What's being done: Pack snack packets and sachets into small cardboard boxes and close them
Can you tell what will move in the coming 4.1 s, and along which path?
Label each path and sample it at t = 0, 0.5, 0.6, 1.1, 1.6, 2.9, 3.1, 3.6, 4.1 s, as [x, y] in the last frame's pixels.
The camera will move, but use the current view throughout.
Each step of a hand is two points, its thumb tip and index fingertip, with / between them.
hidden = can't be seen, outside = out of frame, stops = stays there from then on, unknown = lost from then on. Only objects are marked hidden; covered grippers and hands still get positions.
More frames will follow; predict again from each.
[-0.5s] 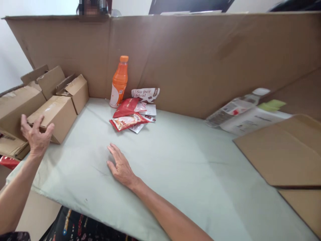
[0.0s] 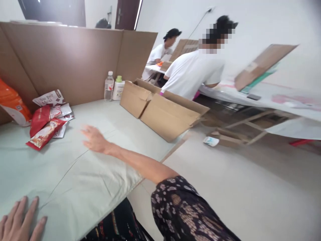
small cardboard box: [172, 115] [169, 120] [167, 125] [49, 190] [56, 192] [57, 185] [57, 185] [59, 188] [61, 184]
red snack packet: [46, 133] [46, 133] [46, 133] [46, 133] [46, 133] [97, 84] [39, 109] [45, 189] [60, 195]
right hand: [82, 142]/[77, 132] [160, 109]/[166, 109] [155, 114]/[159, 114] [68, 193]/[76, 194] [69, 141]/[66, 145] [100, 112]/[102, 108] [62, 140]/[69, 136] [70, 170]/[73, 182] [65, 186]/[68, 195]

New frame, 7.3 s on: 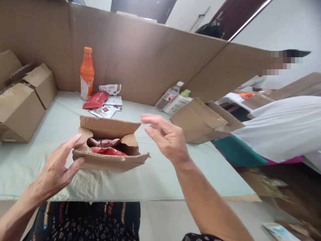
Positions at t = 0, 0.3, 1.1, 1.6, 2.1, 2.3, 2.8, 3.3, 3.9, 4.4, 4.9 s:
small cardboard box: [108, 144] [107, 148] [74, 141] [61, 103] [60, 90] stops
small cardboard box: [201, 121] [201, 121] [201, 121] [201, 121] [201, 121] [201, 121] [201, 121] [197, 116] [105, 143] [104, 144] [107, 153]
left hand: [82, 157]/[82, 134] [81, 149]/[88, 132] [60, 166]/[63, 151] [64, 113]/[59, 103] [64, 96]/[58, 85] [71, 115]/[63, 95] [75, 129]/[73, 123] [77, 132]/[75, 127] [82, 162]/[75, 126] [79, 157]/[72, 127] [79, 162]/[70, 130]
right hand: [142, 126]/[136, 120] [137, 150]/[127, 142] [98, 125]/[86, 120] [82, 130]/[78, 121] [80, 128]/[78, 125] [79, 125]/[77, 123] [161, 99]/[162, 90] [191, 117]/[193, 119] [138, 152]/[133, 158] [126, 112]/[126, 113] [95, 104]/[96, 108]

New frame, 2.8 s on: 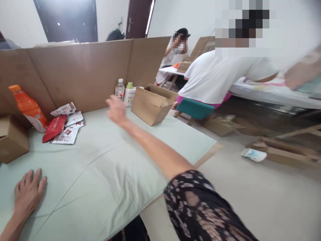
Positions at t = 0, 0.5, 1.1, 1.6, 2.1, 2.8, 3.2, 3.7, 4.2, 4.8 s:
small cardboard box: [152, 104] [146, 109] [71, 182] [74, 180] [81, 188] [66, 178] [65, 178] [72, 180] [73, 178] [76, 181]
red snack packet: [55, 128] [55, 128] [55, 128] [55, 128] [57, 133] [116, 155] [116, 157] [115, 160] [106, 106] [54, 185]
left hand: [41, 177]/[39, 171] [44, 180]/[43, 173] [42, 231]/[28, 182] [42, 222]/[26, 184] [46, 227]/[26, 189] [41, 216]/[25, 179] [40, 215]/[24, 179] [40, 224]/[26, 183] [41, 228]/[26, 185] [43, 230]/[30, 185]
right hand: [108, 110]/[106, 102] [140, 113]/[143, 115] [89, 189]/[88, 198] [81, 137]/[84, 137] [57, 137]/[60, 141] [130, 149]/[134, 150] [110, 156]/[114, 150] [108, 159]/[109, 154] [104, 132]/[113, 118] [69, 185]/[68, 182]

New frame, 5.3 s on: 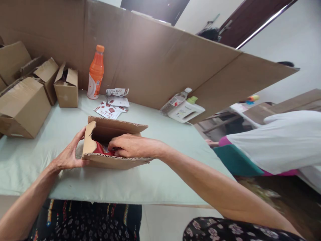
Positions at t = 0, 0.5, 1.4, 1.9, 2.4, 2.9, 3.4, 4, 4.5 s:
small cardboard box: [115, 144] [116, 151] [116, 150] [118, 148] [116, 148] [118, 147] stops
red snack packet: [103, 149] [117, 154] stops
white Super Meal sachet: [108, 111] [108, 111] [124, 100] [167, 113] [123, 135] [129, 137] [120, 134] [109, 145] [115, 147]
left hand: [90, 161]/[86, 127] [88, 166]/[85, 130] [86, 167]/[84, 130] [88, 163]/[87, 128] stops
right hand: [117, 152]/[110, 156] [132, 112]/[129, 112] [137, 102]/[134, 104] [180, 119]/[180, 119] [145, 133]/[139, 135] [158, 135]/[150, 138] [147, 134]/[138, 135] [120, 145]/[106, 145] [124, 141]/[112, 140]

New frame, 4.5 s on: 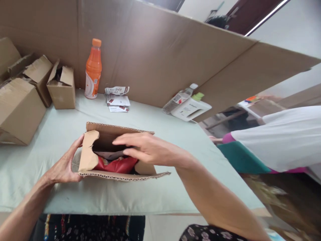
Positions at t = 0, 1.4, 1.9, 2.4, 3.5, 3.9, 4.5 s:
small cardboard box: [117, 153] [118, 153] [115, 161] [115, 161] [118, 152] [122, 154] [126, 157]
white Super Meal sachet: [117, 90] [219, 71] [130, 141] [133, 137] [116, 145] stops
left hand: [86, 175]/[83, 134] [87, 177]/[85, 136] [89, 178]/[86, 135] [89, 178]/[86, 137] [88, 173]/[85, 132] [89, 168]/[83, 134] [93, 152]/[87, 129]
right hand: [125, 149]/[111, 148] [204, 87]/[196, 85] [152, 148]/[143, 153] [148, 143]/[163, 156] [150, 137]/[146, 131] [146, 140]/[142, 137] [162, 151]/[143, 140]

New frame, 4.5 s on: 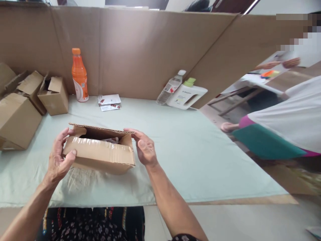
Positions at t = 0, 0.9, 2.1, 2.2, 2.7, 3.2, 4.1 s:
small cardboard box: [100, 149] [101, 155] [37, 126] [36, 125] [35, 126] [39, 129] [45, 129]
left hand: [75, 149]/[68, 129] [74, 150]/[80, 142] [42, 140]/[29, 132] [42, 141]/[27, 131] [66, 145]/[69, 136] [73, 138]/[68, 125] [75, 138]/[68, 125]
right hand: [138, 141]/[125, 133] [130, 179]/[121, 144] [60, 135]/[60, 127] [59, 137]/[59, 128] [73, 124]/[72, 120] [75, 124]/[76, 119] [67, 122]/[65, 114]

